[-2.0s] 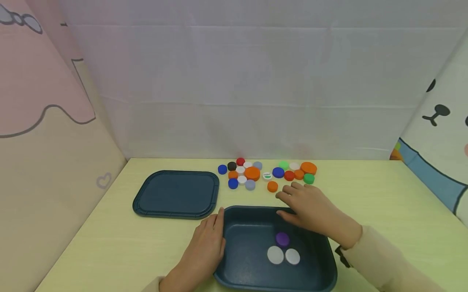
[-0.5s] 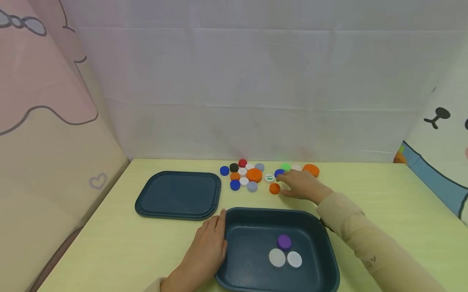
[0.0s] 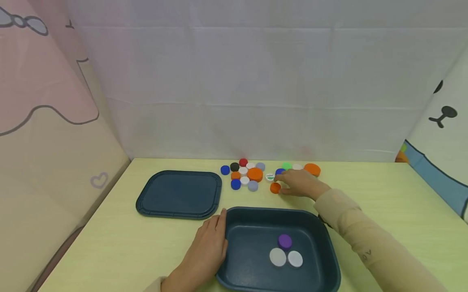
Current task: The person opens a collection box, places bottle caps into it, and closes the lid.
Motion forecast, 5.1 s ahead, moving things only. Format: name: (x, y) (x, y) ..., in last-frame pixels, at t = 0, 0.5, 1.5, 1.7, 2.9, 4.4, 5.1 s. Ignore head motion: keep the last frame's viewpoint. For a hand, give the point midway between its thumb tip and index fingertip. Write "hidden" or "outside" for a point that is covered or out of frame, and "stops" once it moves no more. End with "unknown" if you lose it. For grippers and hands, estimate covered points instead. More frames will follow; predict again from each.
small orange bottle cap: (275, 187) (275, 188) (284, 187) (288, 189) (298, 228) (300, 243) (301, 244)
right hand: (277, 188) (276, 189) (287, 190) (291, 191) (300, 232) (303, 246) (302, 231)

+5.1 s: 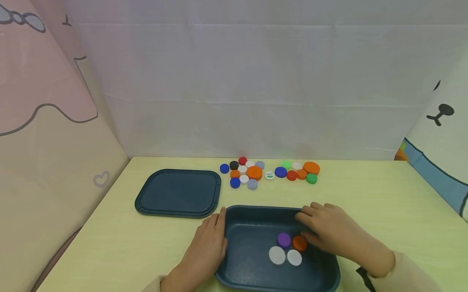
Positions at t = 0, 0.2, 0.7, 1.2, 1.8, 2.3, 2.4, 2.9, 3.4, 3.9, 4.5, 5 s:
green bottle cap: (312, 178) (312, 178) (312, 178) (312, 178) (312, 178) (311, 178) (311, 177) (311, 178) (313, 179) (317, 180) (312, 186) (309, 198)
right hand: (301, 230) (301, 222) (308, 204) (310, 189) (315, 179) (313, 180) (313, 180) (314, 182) (316, 182) (319, 184) (315, 191) (312, 203)

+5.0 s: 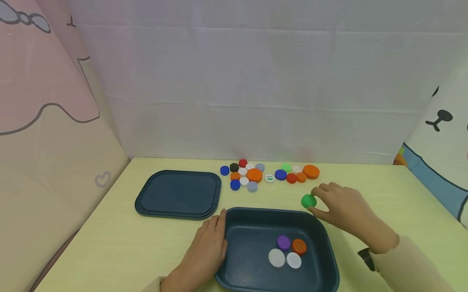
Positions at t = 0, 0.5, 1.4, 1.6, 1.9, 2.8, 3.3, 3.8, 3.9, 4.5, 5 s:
green bottle cap: (309, 201) (298, 221) (292, 231) stops
right hand: (311, 206) (301, 225) (294, 235) (294, 236) (294, 235) (293, 230) (296, 212) (302, 195) (303, 193) (312, 182) (314, 173)

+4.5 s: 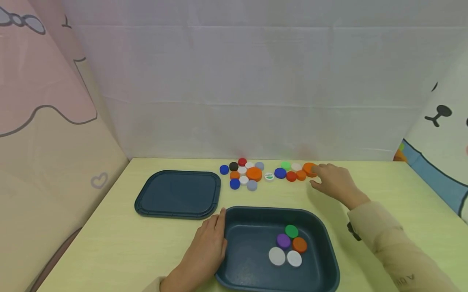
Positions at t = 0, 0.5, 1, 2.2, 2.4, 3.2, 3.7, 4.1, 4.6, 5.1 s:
large orange bottle cap: (310, 170) (310, 170) (310, 168) (310, 168) (310, 167) (313, 172) (307, 178) (304, 187) (300, 215) (293, 252)
right hand: (312, 180) (313, 171) (314, 170) (312, 174) (312, 173) (316, 177) (310, 184) (307, 193) (301, 219) (292, 254)

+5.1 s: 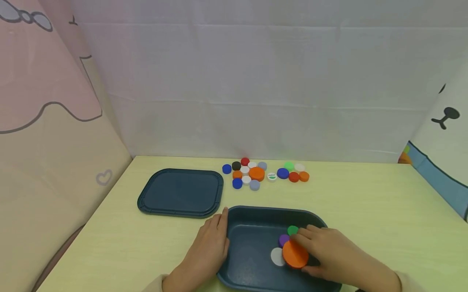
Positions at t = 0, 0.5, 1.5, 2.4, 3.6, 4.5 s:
large orange bottle cap: (295, 253) (290, 268) (287, 273) stops
right hand: (295, 255) (285, 270) (291, 262) (305, 207) (312, 177) (306, 179)

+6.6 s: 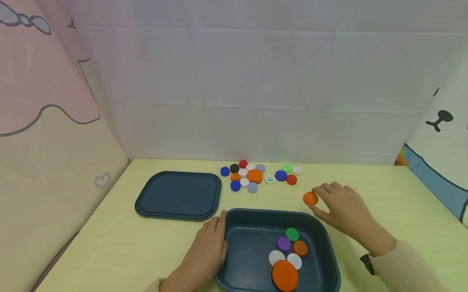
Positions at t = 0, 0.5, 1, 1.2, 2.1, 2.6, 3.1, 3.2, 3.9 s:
small orange bottle cap: (310, 198) (308, 224) (307, 249) (307, 254) (316, 266) stops
right hand: (312, 203) (310, 228) (305, 252) (303, 257) (304, 252) (303, 236) (306, 215) (307, 211) (309, 194)

